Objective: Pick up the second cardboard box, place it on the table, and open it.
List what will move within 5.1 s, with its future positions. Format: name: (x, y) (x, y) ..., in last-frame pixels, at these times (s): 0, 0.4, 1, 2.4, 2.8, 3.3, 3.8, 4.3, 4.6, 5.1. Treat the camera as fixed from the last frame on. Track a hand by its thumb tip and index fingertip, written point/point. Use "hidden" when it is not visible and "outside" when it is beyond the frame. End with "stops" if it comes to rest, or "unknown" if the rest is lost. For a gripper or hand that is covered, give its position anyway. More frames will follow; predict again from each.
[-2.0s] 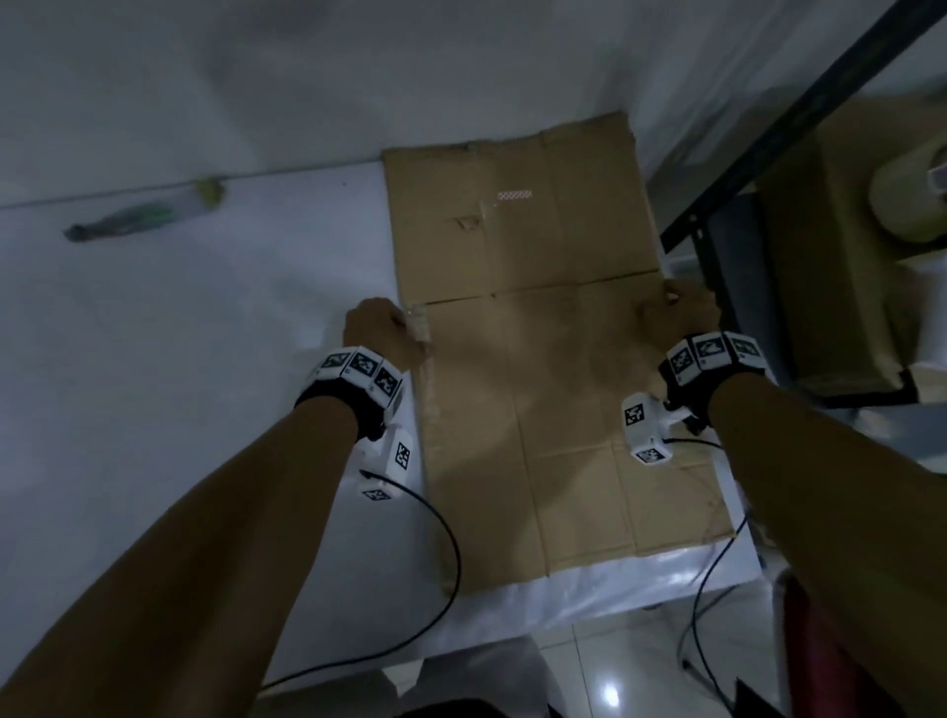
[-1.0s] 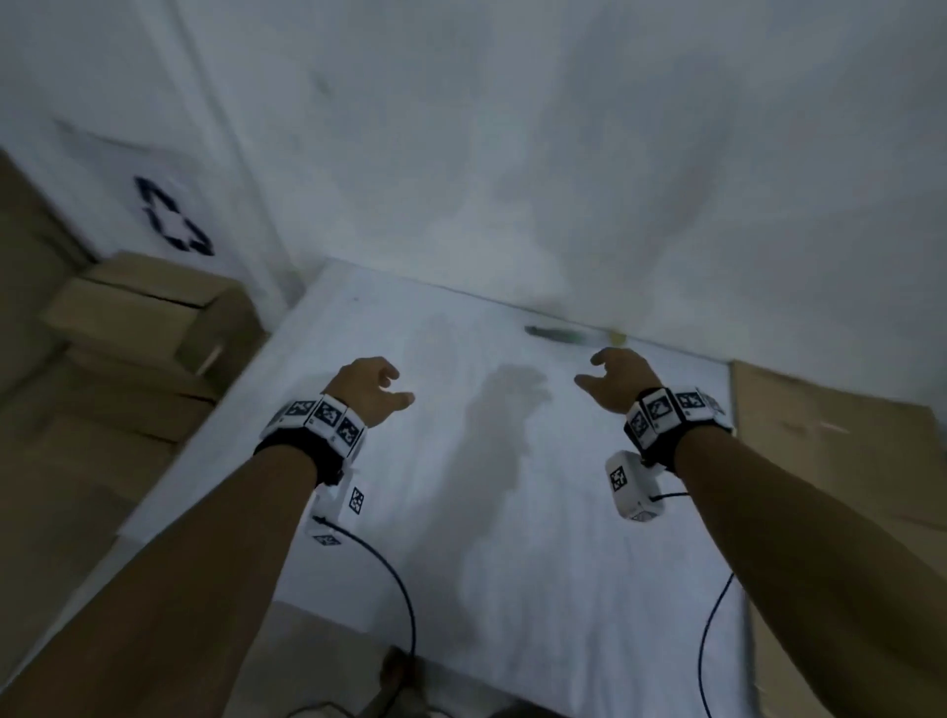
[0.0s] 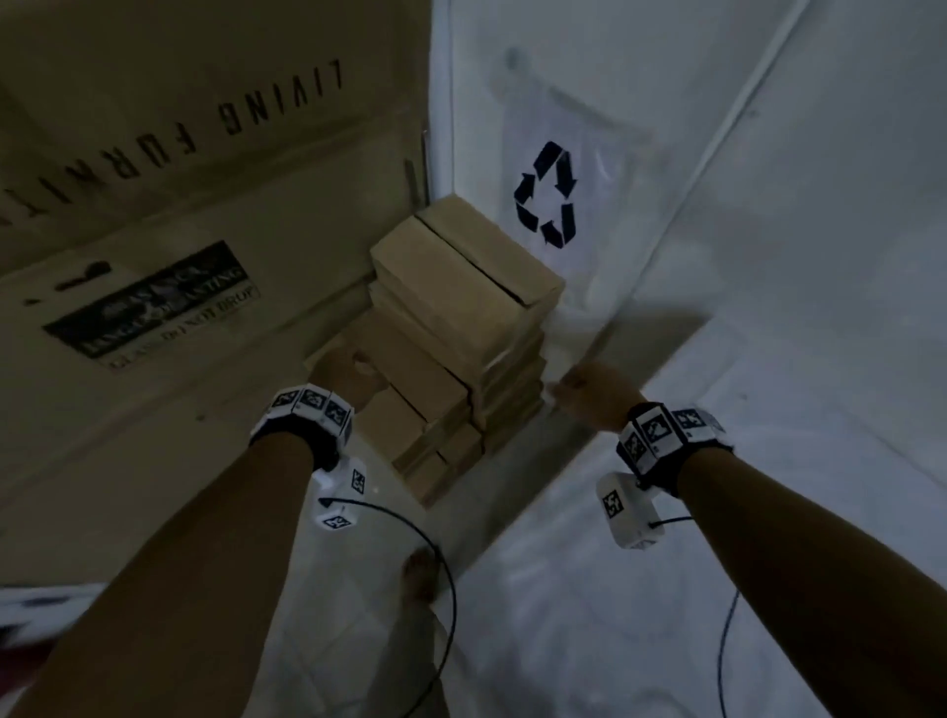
taped cardboard box marked Pico: (466, 275) (461, 276) (449, 281) (896, 628) (855, 601) (869, 607) (858, 595) (872, 595) (873, 601) (845, 593)
green and yellow utility knife: outside outside outside outside outside outside outside (877, 574) (906, 578) outside
left hand: (390, 376)/(369, 357) (393, 276)/(361, 261) (397, 261)/(379, 244) outside outside (858, 600)/(877, 548) (761, 573)/(716, 486) (773, 593)/(759, 497) (786, 580)/(758, 494) (763, 556)/(796, 529)
right hand: (547, 384)/(563, 410) (488, 321)/(499, 333) (493, 318)/(500, 314) outside outside outside (820, 560)/(812, 545) (745, 536)/(743, 487) (787, 551)/(775, 536) outside

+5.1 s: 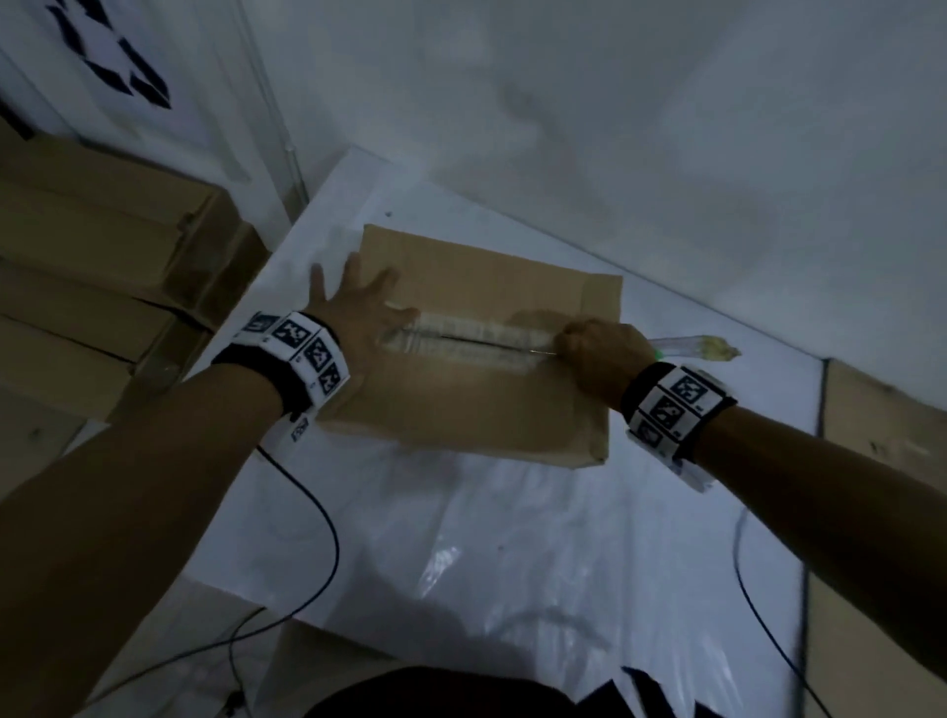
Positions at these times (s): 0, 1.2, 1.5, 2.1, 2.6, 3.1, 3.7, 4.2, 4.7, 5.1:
taped cardboard box marked Pico: (473, 348) (473, 347) (445, 349) (439, 349) (440, 357) (439, 363) (449, 365) (439, 361) (447, 375) (456, 395)
green and yellow utility knife: (651, 349) hidden hidden hidden hidden (634, 436) (615, 493) (639, 465) (643, 459) (722, 430)
left hand: (381, 343)/(414, 311) (533, 432)/(524, 374) (492, 439)/(493, 381) (488, 443)/(502, 367) (512, 435)/(485, 379) (503, 437)/(485, 387) (539, 437)/(516, 408) (519, 409)/(546, 349) (543, 399)/(553, 334) (549, 404)/(549, 340)
right hand: (569, 351)/(563, 351) (622, 381)/(578, 348) (587, 391)/(528, 359) (584, 395)/(535, 355) (568, 409)/(574, 416) (585, 418)/(606, 443) (573, 465)/(590, 493) (597, 455)/(586, 428) (593, 443)/(592, 433) (699, 421)/(700, 415)

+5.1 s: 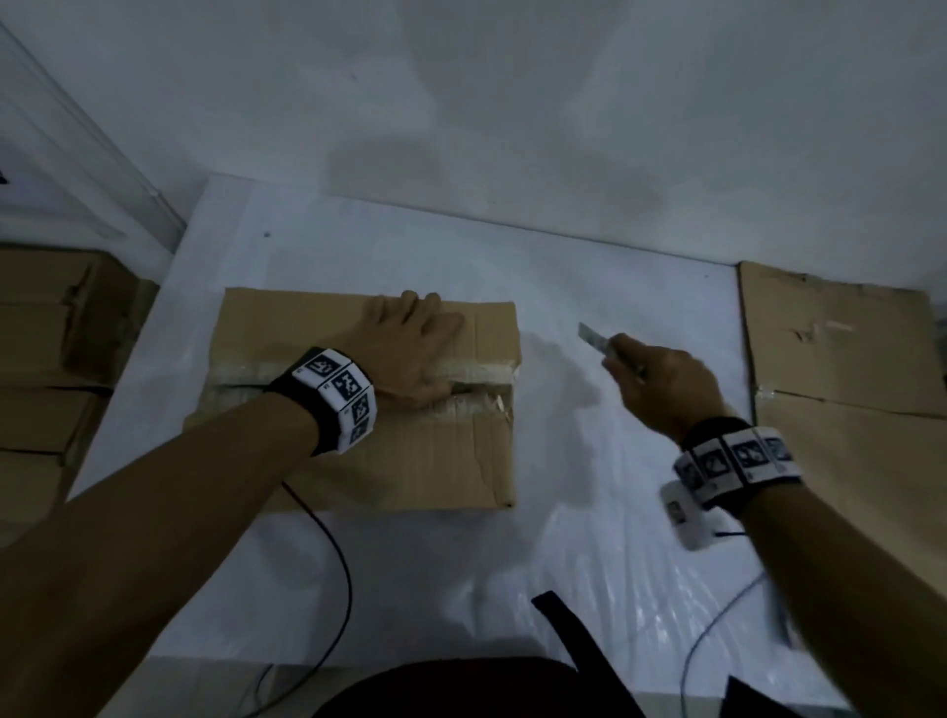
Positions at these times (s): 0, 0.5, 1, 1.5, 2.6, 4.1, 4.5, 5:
taped cardboard box marked Pico: (363, 397) (366, 393) (351, 334) (261, 381) (272, 394) (282, 403) (299, 415) (292, 429)
green and yellow utility knife: (629, 360) (529, 359) (383, 458) (473, 373) (470, 478) (505, 420) (518, 400) (598, 338)
left hand: (453, 381)/(450, 317) (394, 383)/(372, 279) (321, 365)/(235, 335) (342, 399)/(339, 390) (368, 402)/(336, 413) (401, 370)/(394, 323) (419, 381)/(402, 333) (397, 399)/(396, 354)
right hand: (606, 357)/(610, 351) (487, 415)/(520, 351) (356, 522)/(353, 452) (463, 370)/(418, 345) (429, 466)/(443, 487) (455, 424)/(457, 409) (473, 405)/(483, 393) (558, 341)/(559, 327)

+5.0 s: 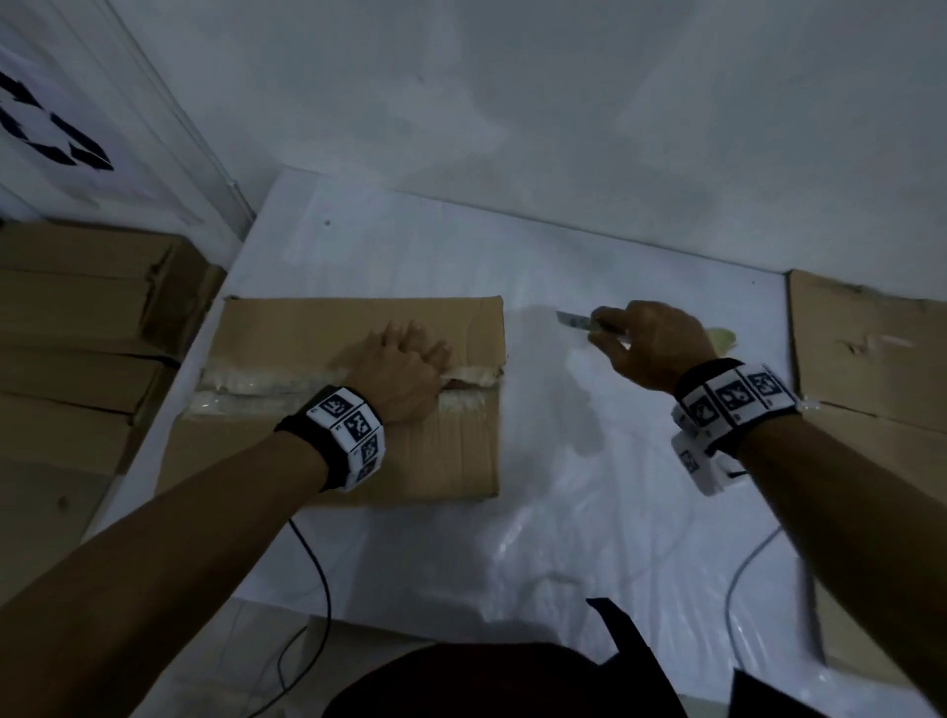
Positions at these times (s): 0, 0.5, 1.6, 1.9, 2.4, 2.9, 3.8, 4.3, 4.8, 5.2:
taped cardboard box marked Pico: (340, 397) (369, 382) (407, 410) (385, 413) (381, 384) (401, 364) (366, 362) (203, 303) (174, 350) (177, 342)
green and yellow utility knife: (636, 332) (556, 314) (554, 254) stops
left hand: (438, 377)/(439, 336) (474, 359)/(461, 290) (354, 234)/(369, 213) (258, 291)/(207, 261) (318, 411)/(292, 349) (341, 459)/(316, 376) (331, 460)/(336, 449) (32, 410)/(32, 337) (46, 312)/(100, 286) (20, 189)/(63, 186)
right hand: (596, 332)/(598, 319) (543, 325)/(561, 312) (438, 408)/(428, 378) (478, 429)/(408, 378) (512, 345)/(481, 336) (515, 426)/(514, 377) (487, 487)/(462, 464) (494, 329)/(530, 267) (279, 453)/(348, 243) (313, 373)/(352, 279)

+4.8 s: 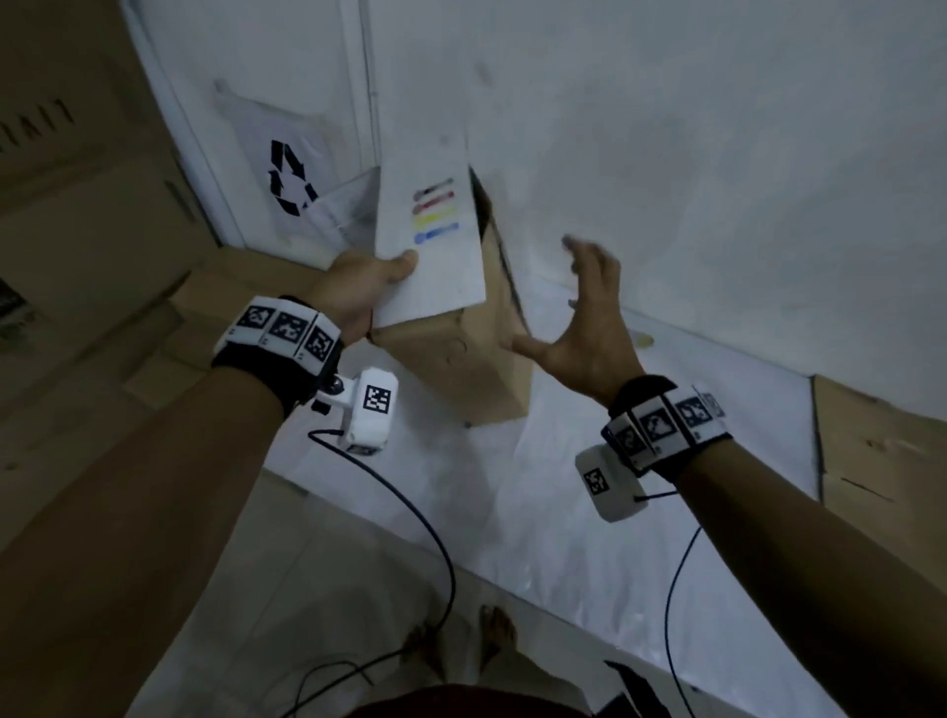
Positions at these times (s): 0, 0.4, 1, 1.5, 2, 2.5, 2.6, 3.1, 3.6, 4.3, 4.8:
taped cardboard box marked Pico: (444, 289) (463, 278) (462, 307) (452, 307) (452, 298) (472, 316) (473, 319) (450, 432) (453, 440) (450, 427) (453, 427)
left hand: (414, 251)/(418, 251) (462, 193)/(439, 201) (426, 297)/(404, 286) (480, 288)/(456, 274) (399, 276)/(389, 280) (416, 275)/(422, 263) (396, 280)/(407, 256) (389, 376)/(394, 366) (430, 399)/(427, 371) (449, 405)/(441, 339) (450, 383)/(430, 312)
right hand: (499, 341)/(560, 246) (523, 307)/(551, 267) (525, 317)/(502, 310) (473, 243)/(461, 259) (496, 246)/(502, 273) (495, 317)/(496, 222) (504, 314)/(494, 229) (520, 342)/(531, 331) (491, 433)/(499, 374) (473, 347)/(488, 292) (468, 365)/(493, 313)

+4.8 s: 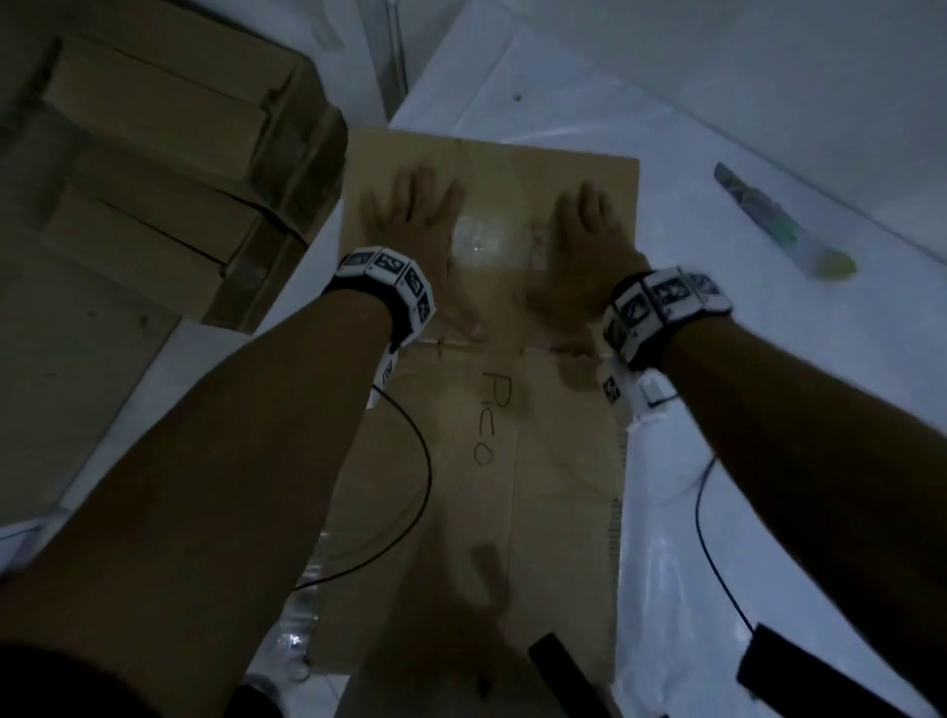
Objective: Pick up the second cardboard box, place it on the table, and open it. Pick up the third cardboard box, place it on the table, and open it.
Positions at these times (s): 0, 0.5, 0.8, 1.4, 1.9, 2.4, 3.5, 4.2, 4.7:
taped cardboard box marked Pico: (481, 400) (475, 424) (476, 444) (475, 464) (526, 518) outside outside outside outside
left hand: (481, 331)/(457, 181) (447, 467)/(387, 366) (451, 526)/(375, 385) (437, 505)/(305, 430) (350, 448)/(339, 459) (919, 559)/(829, 565) outside outside (454, 386)/(410, 335)
right hand: (516, 299)/(571, 191) (506, 423)/(523, 319) (492, 439)/(558, 366) (518, 487)/(596, 444) (663, 498)/(679, 487) outside outside outside (678, 402)/(723, 334)

